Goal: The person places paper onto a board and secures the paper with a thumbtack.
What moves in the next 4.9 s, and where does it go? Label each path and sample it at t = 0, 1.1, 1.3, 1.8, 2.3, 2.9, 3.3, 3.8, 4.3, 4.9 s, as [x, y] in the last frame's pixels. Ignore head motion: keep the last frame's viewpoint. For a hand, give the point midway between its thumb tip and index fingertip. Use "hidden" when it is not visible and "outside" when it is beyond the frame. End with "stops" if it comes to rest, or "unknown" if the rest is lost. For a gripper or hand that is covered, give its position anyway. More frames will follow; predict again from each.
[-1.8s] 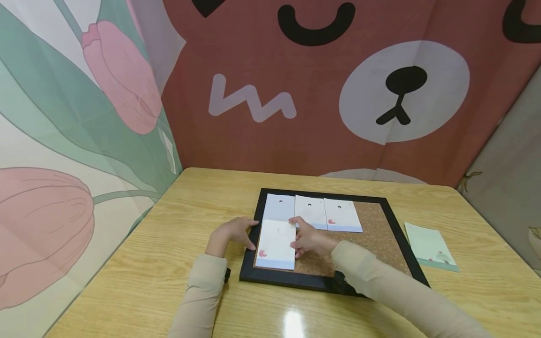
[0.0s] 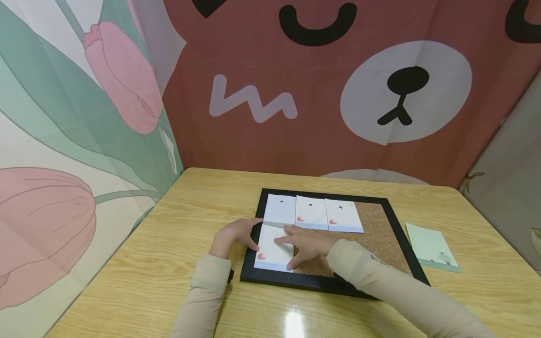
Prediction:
gold thumbtack: hidden hidden hidden [236, 222] [236, 222] [247, 223] [254, 223] [262, 224] [267, 226] [274, 232]
left hand: [264, 236] [266, 241] [265, 239] [241, 223] [237, 227] [240, 224] [244, 222] [264, 222] [269, 224] [276, 229]

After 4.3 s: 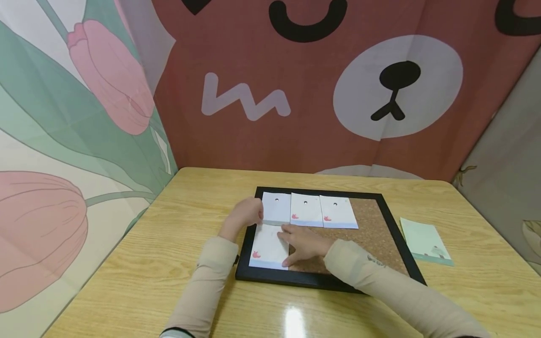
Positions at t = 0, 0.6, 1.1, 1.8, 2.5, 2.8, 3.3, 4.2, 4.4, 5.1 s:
gold thumbtack: [262, 224] [269, 231] [271, 234] stops
left hand: [264, 223] [271, 228] [271, 232] [271, 229] [270, 226] [273, 228] [274, 231] [273, 240] stops

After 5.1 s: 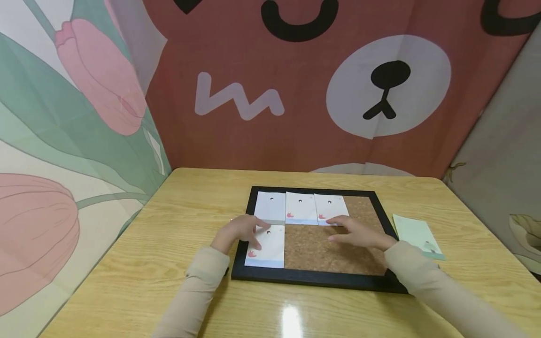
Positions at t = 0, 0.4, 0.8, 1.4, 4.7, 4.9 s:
right hand: [329, 230] [351, 225] [362, 224] [393, 225] [439, 224] [433, 224]

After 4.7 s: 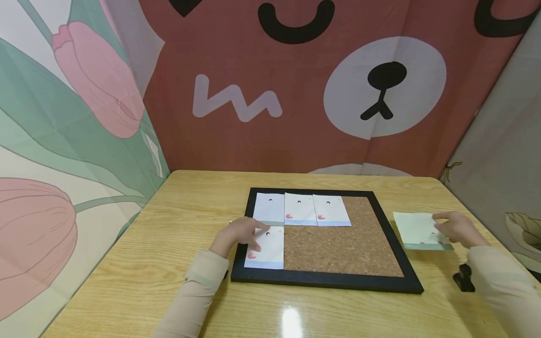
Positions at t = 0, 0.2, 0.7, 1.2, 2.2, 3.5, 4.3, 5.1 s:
light green note paper: [422, 231] [416, 230] [402, 232] [395, 231] [379, 231] [353, 236] [338, 238] [324, 240]
right hand: [437, 223] [431, 223] [417, 224] [409, 224] [394, 225] [367, 226] [354, 225] [339, 224]

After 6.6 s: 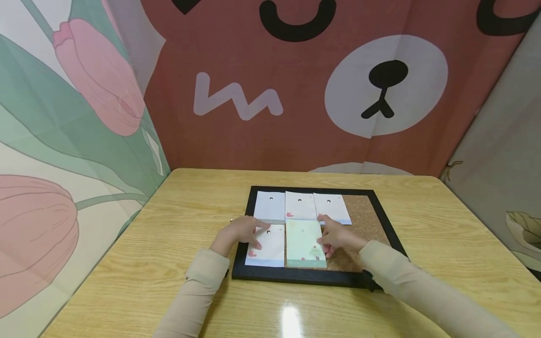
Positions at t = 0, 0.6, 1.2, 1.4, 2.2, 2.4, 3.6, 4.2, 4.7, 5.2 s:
left hand: [268, 238] [267, 238] [268, 238] [267, 238] [268, 238] [267, 237] [244, 219] [237, 215] [231, 221] [231, 219]
right hand: [319, 229] [315, 236] [312, 239] stops

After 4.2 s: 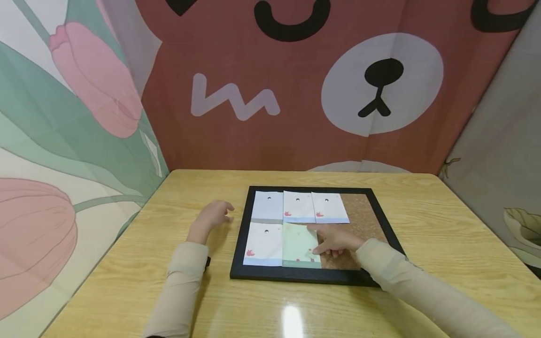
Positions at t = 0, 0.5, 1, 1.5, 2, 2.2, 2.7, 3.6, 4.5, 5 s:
gold thumbtack: [230, 220] [230, 220] [231, 221] [234, 222] [247, 215] [252, 213] [261, 212] [288, 216] [300, 230] hidden
left hand: [234, 215] [230, 221] [229, 220] [233, 219] [246, 213] [253, 211] [264, 210] [290, 216] [299, 229] unknown

